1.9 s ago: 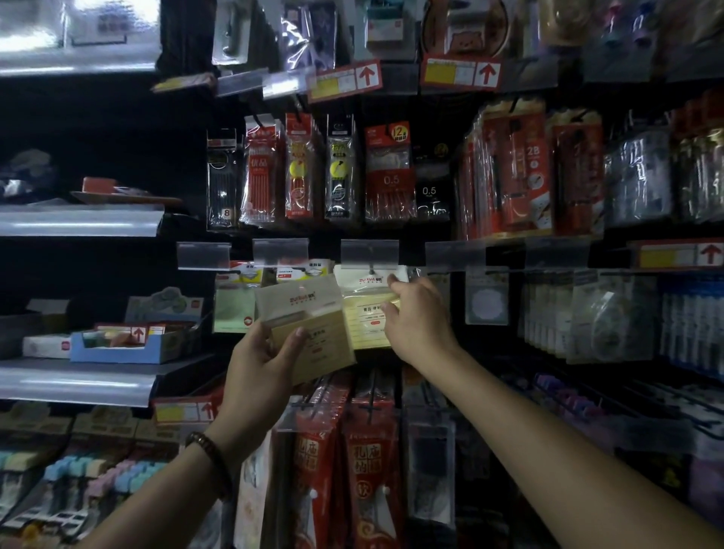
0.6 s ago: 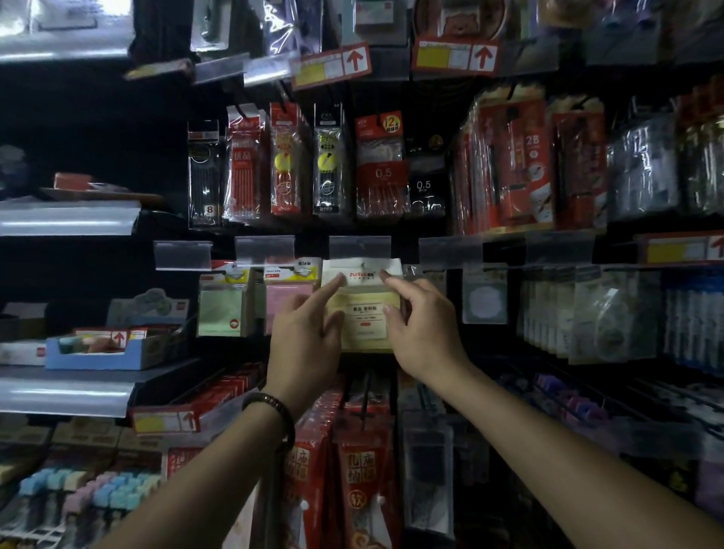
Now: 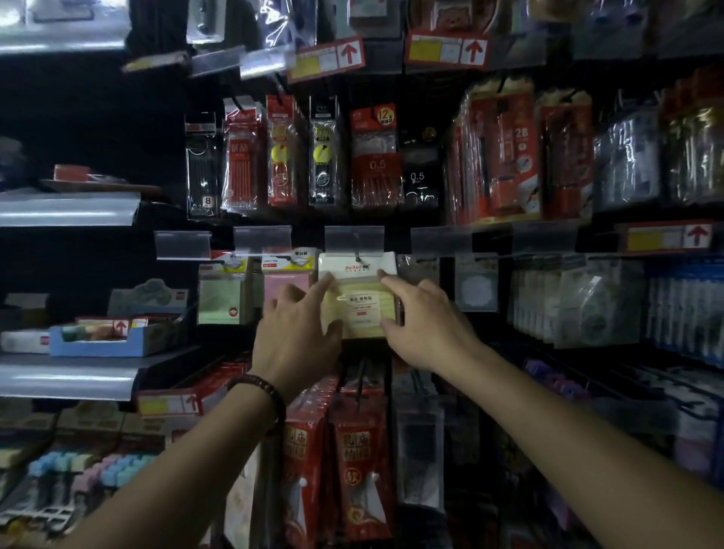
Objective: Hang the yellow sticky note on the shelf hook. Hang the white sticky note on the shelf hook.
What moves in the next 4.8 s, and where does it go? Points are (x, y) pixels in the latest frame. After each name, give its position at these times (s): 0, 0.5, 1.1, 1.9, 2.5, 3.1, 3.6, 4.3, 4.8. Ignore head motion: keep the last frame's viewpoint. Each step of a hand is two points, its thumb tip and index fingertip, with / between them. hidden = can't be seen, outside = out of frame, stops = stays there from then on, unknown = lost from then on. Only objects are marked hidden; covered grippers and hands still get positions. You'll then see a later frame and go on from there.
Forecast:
white sticky note pack with blue print: hidden hidden hidden hidden outside outside outside (498, 517) (471, 342)
white sticky note pack with pear print: hidden hidden hidden hidden hidden hidden outside (439, 522) (396, 361)
white sticky note pack with blue print: hidden hidden hidden hidden hidden hidden outside (400, 515) (345, 357)
left hand: (339, 320)/(326, 272) outside outside outside outside outside outside (438, 545)/(431, 505) (386, 374)/(368, 343)
right hand: (383, 317)/(382, 268) outside outside outside outside outside outside (503, 538)/(511, 468) (486, 352)/(487, 305)

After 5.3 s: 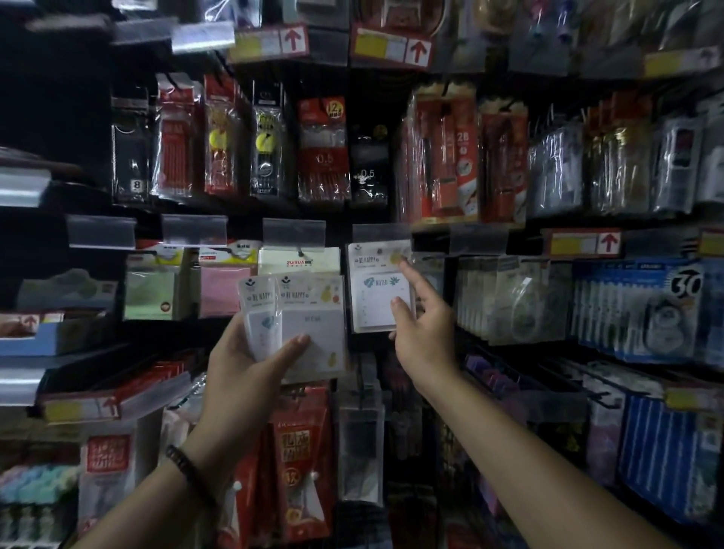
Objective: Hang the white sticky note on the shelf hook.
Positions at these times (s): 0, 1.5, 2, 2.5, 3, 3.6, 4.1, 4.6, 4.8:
white sticky note pack with blue print: (381, 286) (371, 261) hidden hidden hidden hidden hidden hidden hidden
white sticky note pack with pear print: (312, 327) (382, 310) (377, 287) (373, 284) (374, 263) hidden hidden hidden hidden
white sticky note pack with blue print: (262, 325) (305, 324) (307, 320) (321, 322) (362, 315) (376, 283) (378, 288) (373, 284) (373, 284)
left hand: (303, 343)/(289, 312) (305, 324)/(304, 305) (304, 318)/(305, 305) (318, 323)/(311, 307) (329, 317)/(320, 295) (325, 326)/(329, 321) (331, 330)/(336, 333) (323, 434)/(326, 446) outside
right hand: (394, 302)/(397, 256) (392, 326)/(401, 275) (388, 302)/(392, 256) (381, 316)/(387, 262) (379, 336)/(391, 285) (397, 300)/(405, 257) (396, 297)/(403, 259) (429, 375)/(426, 361) (429, 528)/(423, 523)

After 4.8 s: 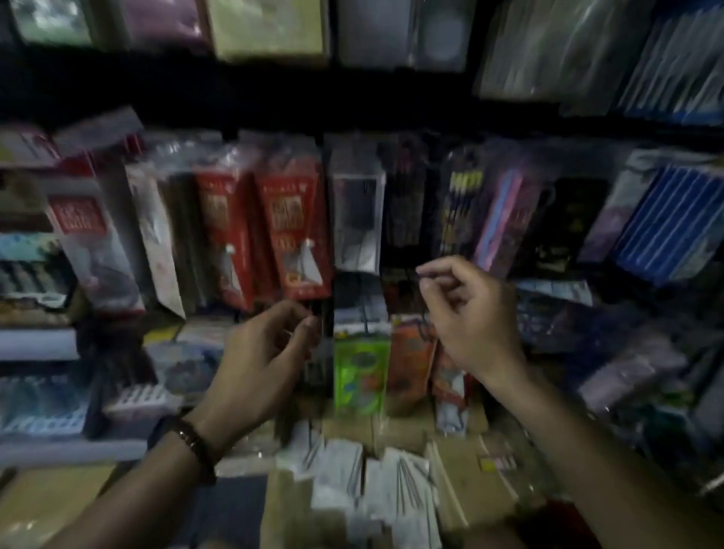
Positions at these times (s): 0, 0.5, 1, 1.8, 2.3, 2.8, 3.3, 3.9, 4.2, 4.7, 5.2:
white sticky note pack with blue print: hidden hidden hidden (377, 469) (351, 473) (382, 476) (407, 365) (430, 113) (386, 14) outside outside
white sticky note pack with blue print: hidden hidden hidden hidden hidden (349, 471) (354, 354) (292, 137) (287, 49) (287, 25) (301, 41)
left hand: (312, 317)/(311, 340) (337, 481)/(339, 490) (341, 495)/(345, 496) (350, 502)/(351, 493) (357, 488)/(362, 487) (362, 484)/(366, 468) (371, 372)/(373, 347) (284, 158)/(281, 116) (273, 71)/(268, 30) (279, 49)/(269, 8) (293, 54)/(276, 34)
right hand: (427, 277)/(421, 274) (413, 491)/(413, 492) (383, 502)/(415, 487) (385, 486)/(395, 476) (362, 500)/(356, 474) (397, 490)/(383, 460) (425, 374)/(416, 334) (448, 143)/(448, 74) (412, 54)/outside (411, 19)/outside (408, 29)/outside

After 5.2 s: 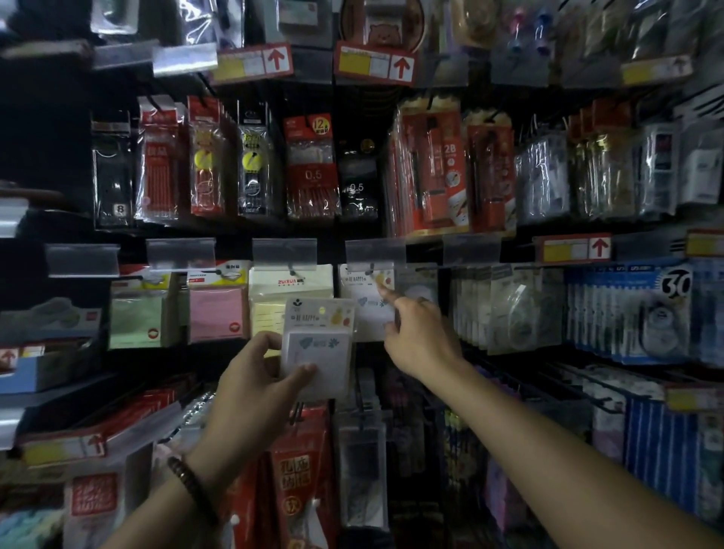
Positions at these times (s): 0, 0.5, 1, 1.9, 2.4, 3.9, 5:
white sticky note pack with blue print: (368, 301) (368, 278) hidden hidden hidden hidden hidden
white sticky note pack with blue print: (317, 349) (360, 340) (372, 301) stops
left hand: (311, 366)/(300, 353) (356, 358)/(333, 342) (334, 357)/(326, 348) (332, 418)/(335, 414) outside outside outside
right hand: (393, 319)/(386, 277) (387, 357)/(401, 294) (393, 323)/(393, 275) (399, 341)/(400, 301) outside outside outside

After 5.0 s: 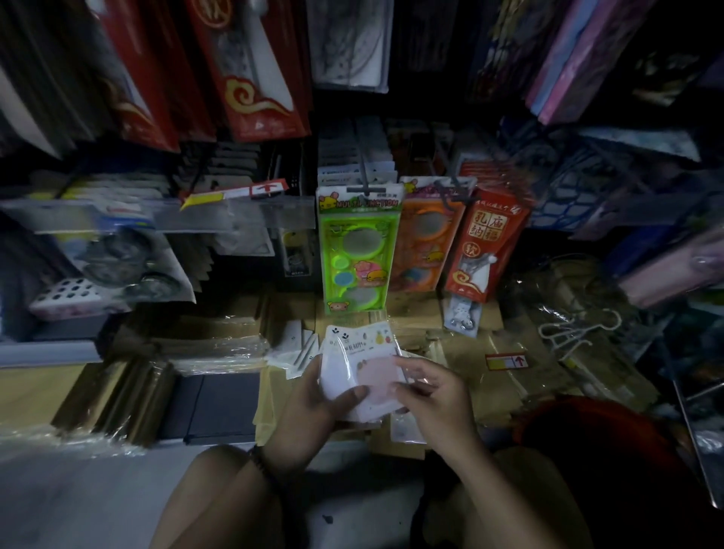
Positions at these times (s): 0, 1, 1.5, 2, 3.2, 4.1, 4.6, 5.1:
white sticky note pack with pink print: (373, 369) outside hidden hidden hidden hidden hidden hidden
white sticky note pack with pear print: (336, 371) outside hidden hidden hidden hidden hidden hidden
left hand: (361, 393)/(349, 358) outside unknown
right hand: (395, 386)/(391, 360) outside unknown

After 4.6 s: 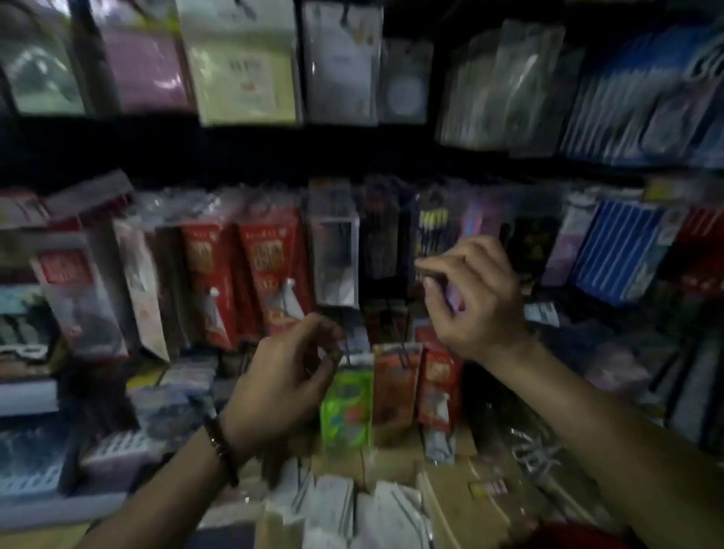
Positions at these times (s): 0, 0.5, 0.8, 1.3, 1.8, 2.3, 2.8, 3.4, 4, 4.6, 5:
white sticky note pack with blue print: hidden hidden hidden (398, 524) (380, 514) (353, 514) (373, 525) (378, 440) (396, 217) (349, 55) (350, 66)
white sticky note pack with pear print: hidden hidden hidden hidden hidden hidden (338, 512) (336, 451) (321, 243) (252, 88) (256, 89)
left hand: (337, 348)/(341, 337) (341, 527)/(346, 524) (350, 529)/(354, 526) (357, 536)/(358, 539) (361, 533)/(361, 526) (362, 517)/(367, 518) (355, 528)/(353, 509) (350, 467)/(352, 441) (316, 261)/(318, 228) (244, 106)/(222, 70) (248, 105)/(227, 66)
right hand: (436, 267)/(430, 261) (416, 510)/(412, 511) (404, 541)/(421, 536) outside/(425, 542) (392, 514)/(385, 493) outside/(356, 528) (385, 524)/(382, 495) (397, 455)/(391, 414) (420, 241)/(406, 193) (376, 85)/(371, 24) (375, 90)/(371, 30)

